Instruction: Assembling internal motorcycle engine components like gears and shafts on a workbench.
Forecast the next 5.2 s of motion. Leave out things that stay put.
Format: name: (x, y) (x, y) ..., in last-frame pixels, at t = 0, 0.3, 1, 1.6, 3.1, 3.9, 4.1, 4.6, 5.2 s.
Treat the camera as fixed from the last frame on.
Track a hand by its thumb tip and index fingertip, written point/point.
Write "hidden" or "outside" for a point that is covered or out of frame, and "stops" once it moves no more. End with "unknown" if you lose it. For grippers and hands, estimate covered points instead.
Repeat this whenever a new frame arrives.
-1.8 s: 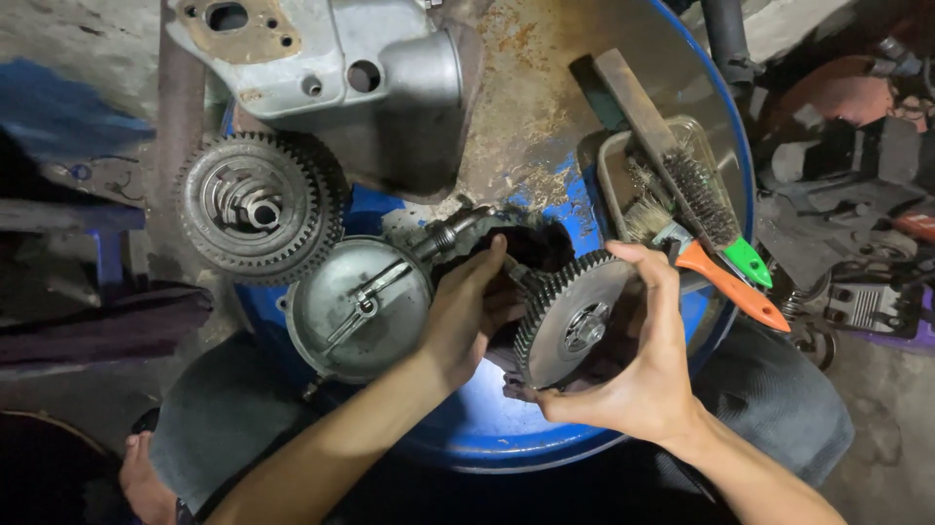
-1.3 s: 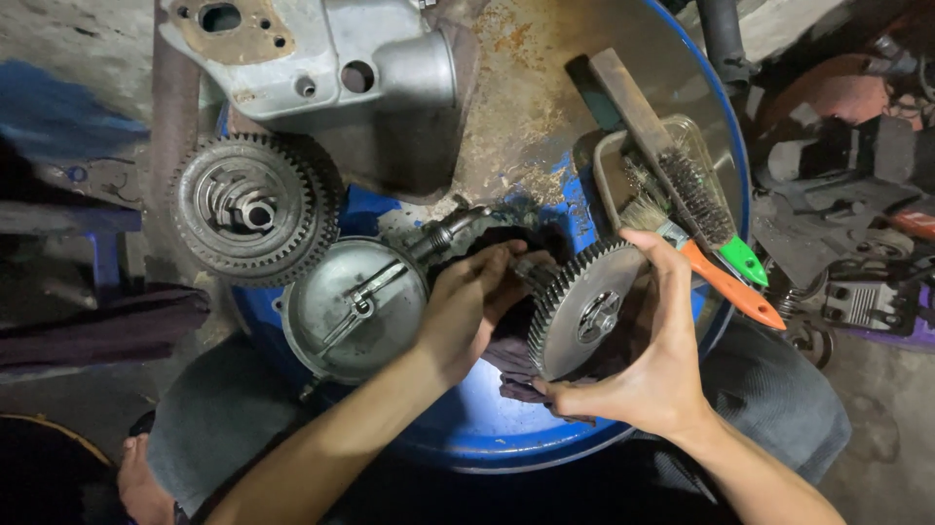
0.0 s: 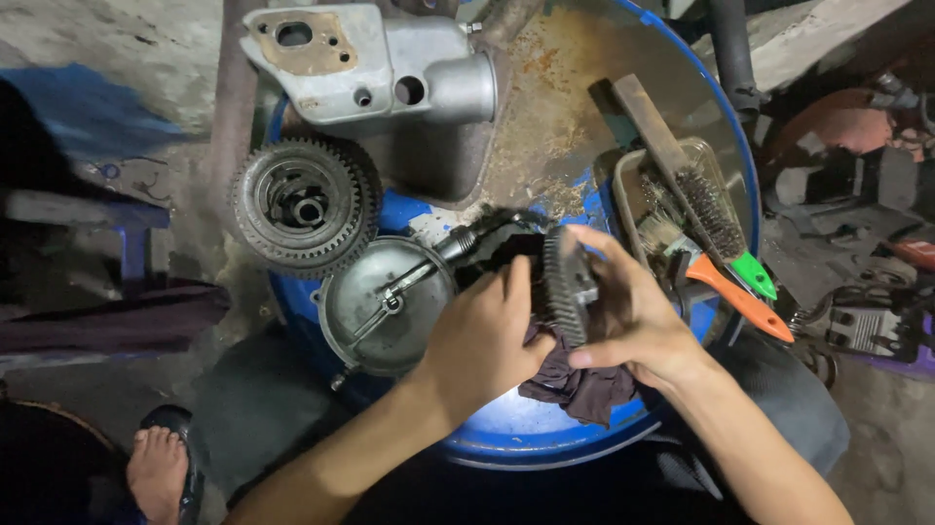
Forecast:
large steel gear with geared shaft: (564, 287) (533, 299) (527, 357) (516, 341) (405, 300) (401, 275) (402, 273) (400, 272) (391, 283)
round aluminium clutch cover with lever: (389, 305) (389, 305) (389, 305) (398, 312) (552, 349) (553, 350) (552, 351) (551, 350) (556, 341)
left hand: (536, 334)/(525, 262) (540, 336)/(523, 281) (534, 350)/(529, 321) (523, 359)/(521, 301) (367, 332)/(359, 303) (379, 321)/(389, 315) (380, 320)/(384, 312) (377, 306)/(387, 308) (525, 253)/(528, 248)
right hand: (573, 368)/(571, 231) (547, 385)/(536, 241) (548, 270)/(535, 280) (539, 305)/(558, 297) (587, 314)/(585, 280) (585, 313)/(583, 288) (582, 313)/(586, 290) (583, 311)/(582, 284) (598, 294)/(578, 274)

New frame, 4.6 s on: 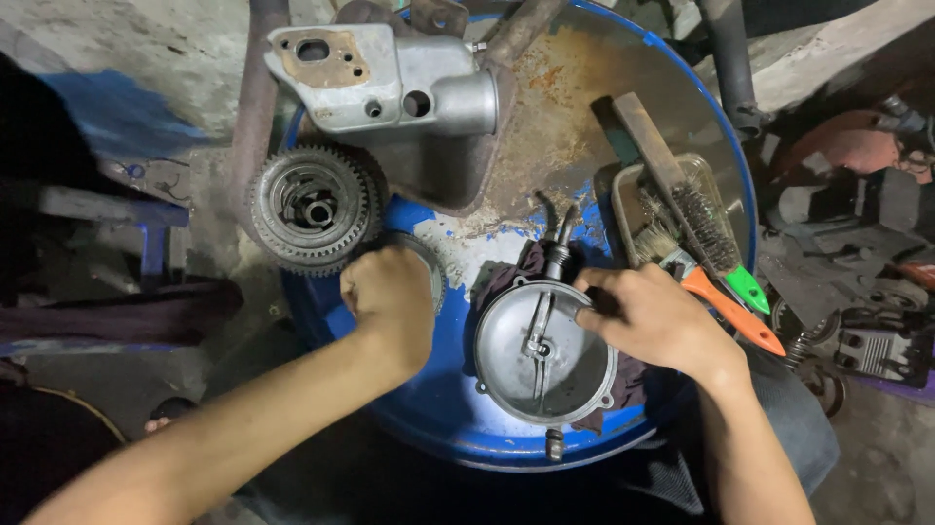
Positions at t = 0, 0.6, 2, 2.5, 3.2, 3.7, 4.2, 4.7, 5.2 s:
round aluminium clutch cover with lever: (545, 351) (549, 339) (554, 349) (539, 362) (494, 321) (498, 319) (498, 320) (489, 318) (499, 337)
left hand: (381, 304)/(391, 306) (521, 257)/(525, 252) (540, 279)/(578, 290) (503, 272)/(563, 293) (435, 271)/(573, 258) (471, 271)/(578, 274) (468, 272)/(586, 276) (460, 265)/(580, 273) (480, 276)/(532, 292)
right hand: (578, 315)/(578, 290) (591, 299)/(573, 280) (569, 179)/(566, 197) (650, 151)/(636, 215) (664, 168)/(601, 206) (616, 166)/(592, 216) (605, 164)/(587, 211) (617, 171)/(560, 196) (589, 166)/(571, 208)

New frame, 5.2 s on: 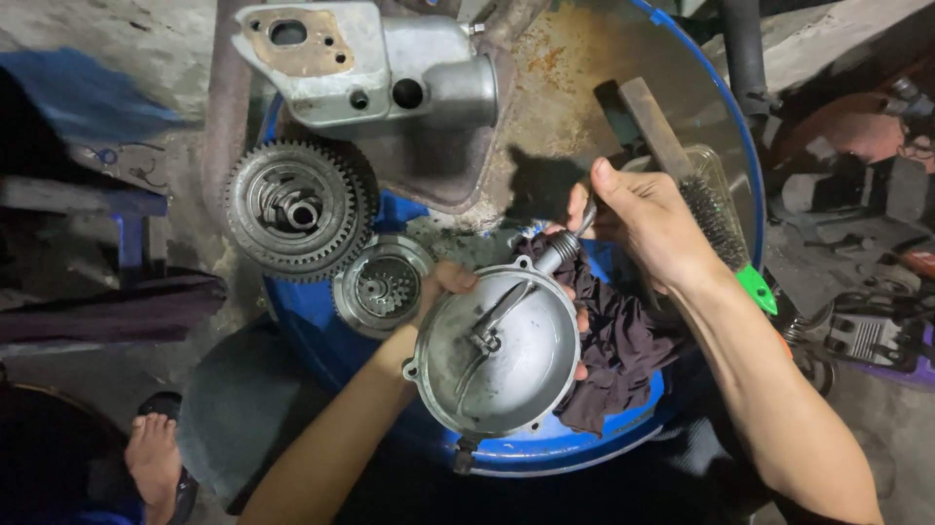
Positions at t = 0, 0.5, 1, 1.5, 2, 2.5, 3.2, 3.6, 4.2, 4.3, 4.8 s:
round aluminium clutch cover with lever: (497, 350) (497, 323) (496, 309) (487, 317) (498, 322) (491, 315) (478, 331) (473, 338) (474, 330) (475, 330) (458, 316)
dark maroon rag: (614, 340) (614, 340) (600, 336) (576, 327) (567, 351) (571, 363) (569, 329) (569, 329) (561, 339) (561, 338) (571, 326)
left hand: (475, 271)/(528, 288) (464, 269)/(572, 251) (460, 277)/(545, 222) (452, 282)/(525, 227) (466, 272)/(500, 260) (492, 253)/(530, 243) (498, 302)/(536, 247) (500, 306)/(536, 250) (502, 286)/(532, 251) (495, 289)/(527, 253) (442, 288)/(482, 217)
right hand: (594, 160)/(573, 205) (629, 152)/(582, 153) (582, 262)/(575, 252) (514, 298)/(534, 289) (533, 272)/(508, 276) (513, 275)/(500, 279) (613, 233)/(614, 227) (612, 225)/(616, 226) (545, 296)/(526, 264) (549, 287)/(528, 254) (640, 267)/(608, 284)

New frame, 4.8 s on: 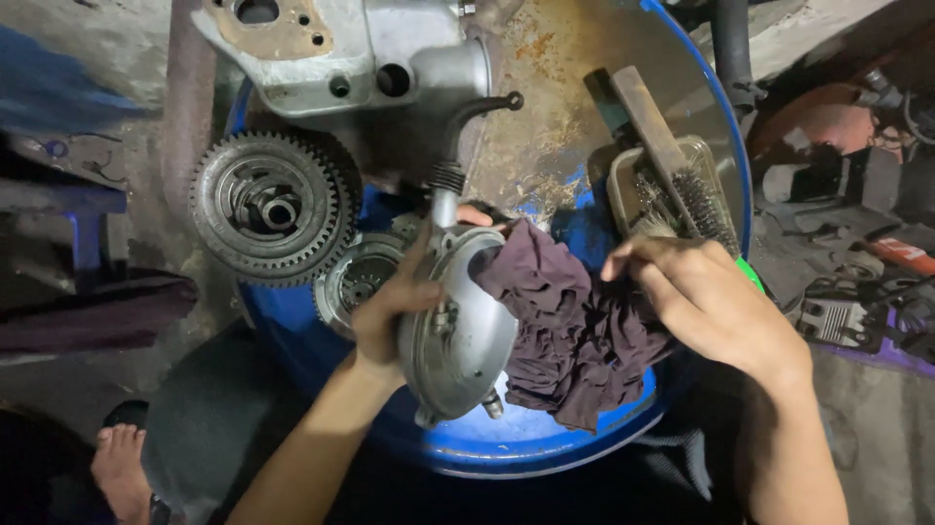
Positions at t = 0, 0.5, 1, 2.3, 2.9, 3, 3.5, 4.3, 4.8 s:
round aluminium clutch cover with lever: (459, 327) (445, 344) (462, 346) (478, 356) (484, 369) (495, 380) (485, 382) (485, 392) (477, 376)
dark maroon rag: (573, 327) (573, 327) (577, 336) (602, 331) (604, 327) (606, 331) (603, 322) (597, 338) (601, 337)
left hand: (443, 298)/(481, 218) (420, 342)/(480, 233) (433, 345)/(495, 248) (420, 301)/(512, 256) (436, 326)/(567, 259) (462, 357)/(552, 297) (469, 356)/(558, 309) (467, 387)/(561, 328) (439, 344)/(545, 295)
right hand: (643, 266)/(607, 283) (579, 297)/(617, 313) (622, 330)/(665, 330) (567, 298)/(621, 297) (622, 275)/(656, 286) (608, 272)/(658, 287) (629, 281)/(718, 261) (599, 271)/(641, 285) (601, 301)/(592, 286)

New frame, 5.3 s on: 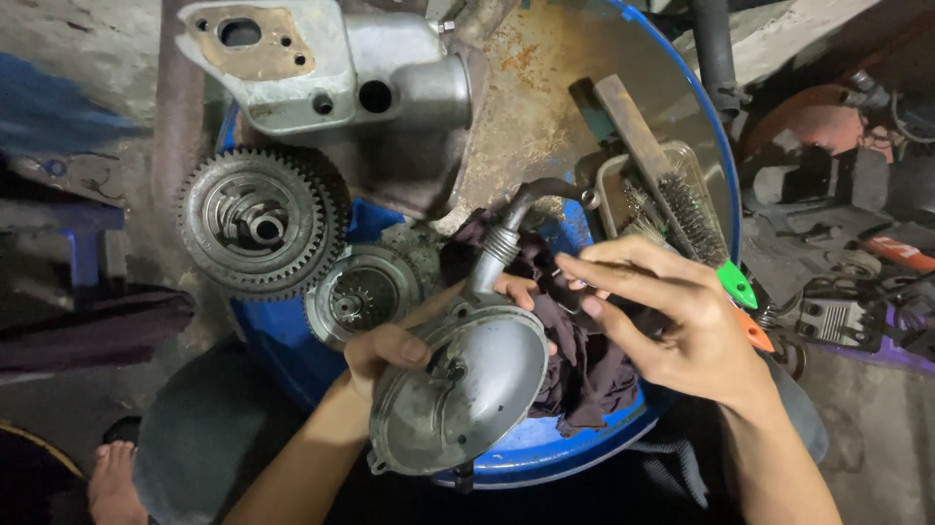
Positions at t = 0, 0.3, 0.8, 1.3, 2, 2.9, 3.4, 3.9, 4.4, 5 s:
round aluminium clutch cover with lever: (459, 385) (458, 387) (462, 386) (466, 386) (464, 390) (469, 393) (462, 367) (491, 362) (509, 354) (484, 351)
small thin bent wire: (576, 284) (575, 284) (570, 299) (578, 284) (577, 288) (561, 295) (548, 358) (537, 328) (528, 301) (536, 297)
left hand: (421, 356)/(528, 299) (421, 359)/(527, 301) (429, 361)/(532, 303) (441, 365)/(534, 308) (444, 378)/(534, 320) (458, 383)/(537, 310) (452, 336)/(511, 275) (476, 329)/(531, 277) (486, 287)/(488, 284) (519, 332)/(541, 310)
right hand: (587, 299)/(563, 259) (578, 297)/(583, 281) (568, 313)/(570, 304) (567, 314)/(569, 302) (574, 311)/(576, 314) (568, 301)/(571, 304) (551, 368)/(559, 357) (510, 325)/(516, 337) (525, 316)/(527, 328) (535, 321)/(530, 330)

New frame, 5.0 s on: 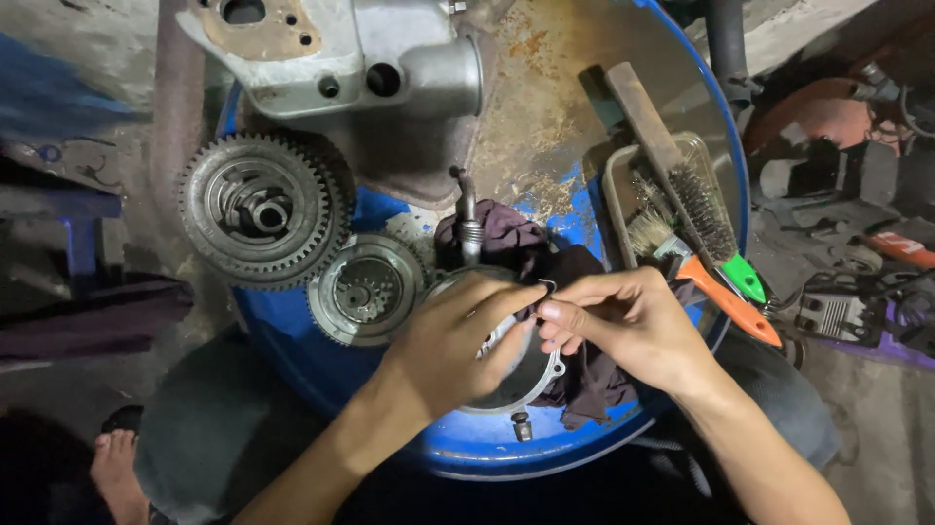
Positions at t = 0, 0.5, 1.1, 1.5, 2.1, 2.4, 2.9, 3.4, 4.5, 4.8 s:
small thin bent wire: (546, 287) (541, 287) (545, 285) (544, 283) (535, 300) (536, 303) (537, 310) (537, 299) (535, 300) (527, 312)
left hand: (530, 322)/(553, 300) (514, 311)/(537, 304) (524, 314)/(535, 302) (523, 298)/(537, 293) (521, 298)/(521, 295) (529, 308)/(528, 296) (537, 323)/(532, 307) (534, 310)/(528, 293) (482, 304)/(484, 294) (483, 322)/(491, 301)
right hand: (545, 311)/(540, 320) (548, 317)/(547, 278) (561, 279)/(552, 300) (556, 268)/(541, 276) (553, 285)/(536, 303) (560, 291)/(544, 308) (557, 299)/(540, 311) (552, 289)/(534, 299) (550, 310)/(535, 310) (552, 326)/(528, 315)

